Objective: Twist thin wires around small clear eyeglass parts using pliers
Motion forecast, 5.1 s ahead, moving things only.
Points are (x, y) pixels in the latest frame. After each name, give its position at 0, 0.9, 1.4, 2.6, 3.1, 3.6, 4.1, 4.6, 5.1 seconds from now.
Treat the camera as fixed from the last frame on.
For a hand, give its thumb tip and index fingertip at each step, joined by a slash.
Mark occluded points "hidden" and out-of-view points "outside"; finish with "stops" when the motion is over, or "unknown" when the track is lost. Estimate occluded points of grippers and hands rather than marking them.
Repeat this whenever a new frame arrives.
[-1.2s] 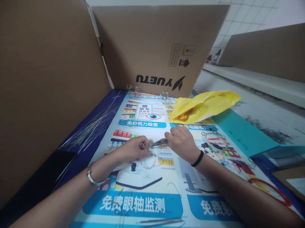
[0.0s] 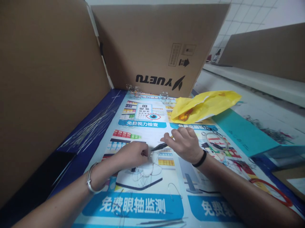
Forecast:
looped thin wire frame: (148, 167) (146, 161) (147, 164) (141, 163) (135, 162) (133, 165) (140, 164) (141, 163) (143, 158)
left hand: (145, 158)/(147, 159) (149, 146)/(149, 145) (149, 139)/(147, 154) (153, 140)/(141, 151) (145, 135)/(138, 150) (147, 138)/(140, 151) (151, 140)/(143, 152) (150, 146)/(144, 150) (148, 138)/(146, 141)
right hand: (165, 138)/(167, 136) (170, 134)/(171, 137) (167, 137)/(169, 138) (171, 143)/(171, 146) (166, 137)/(167, 137) (163, 142)/(165, 141) (169, 141)/(170, 144) stops

